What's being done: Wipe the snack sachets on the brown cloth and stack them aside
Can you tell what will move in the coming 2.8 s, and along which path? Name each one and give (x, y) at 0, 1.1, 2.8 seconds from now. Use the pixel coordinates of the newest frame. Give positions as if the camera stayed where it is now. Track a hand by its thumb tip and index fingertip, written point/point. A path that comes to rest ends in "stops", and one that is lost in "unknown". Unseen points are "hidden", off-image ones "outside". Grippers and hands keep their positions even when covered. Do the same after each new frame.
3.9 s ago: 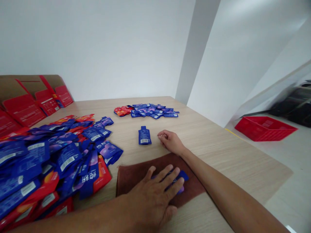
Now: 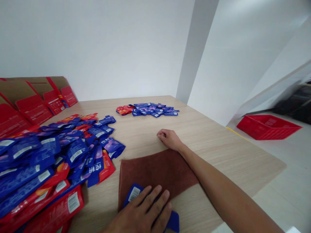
blue snack sachet: (151, 208) (163, 178) (107, 120)
left hand: (160, 220)/(170, 204) (153, 184)/(167, 171) (111, 127)/(109, 122)

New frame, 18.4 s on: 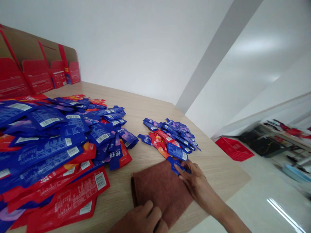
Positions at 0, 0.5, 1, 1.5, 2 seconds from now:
blue snack sachet: (179, 167) (181, 176) (157, 184) (186, 168) (175, 186)
right hand: (180, 175)/(172, 167) (188, 171)/(178, 162) (156, 197)/(145, 181) (184, 174)/(179, 164) (180, 189)/(170, 172)

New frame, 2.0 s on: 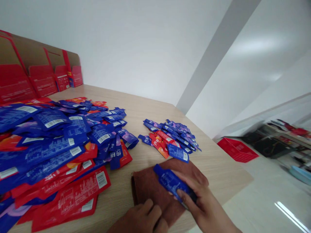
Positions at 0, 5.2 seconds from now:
blue snack sachet: (177, 153) (183, 166)
right hand: (179, 188)/(170, 172) (188, 173)/(180, 162)

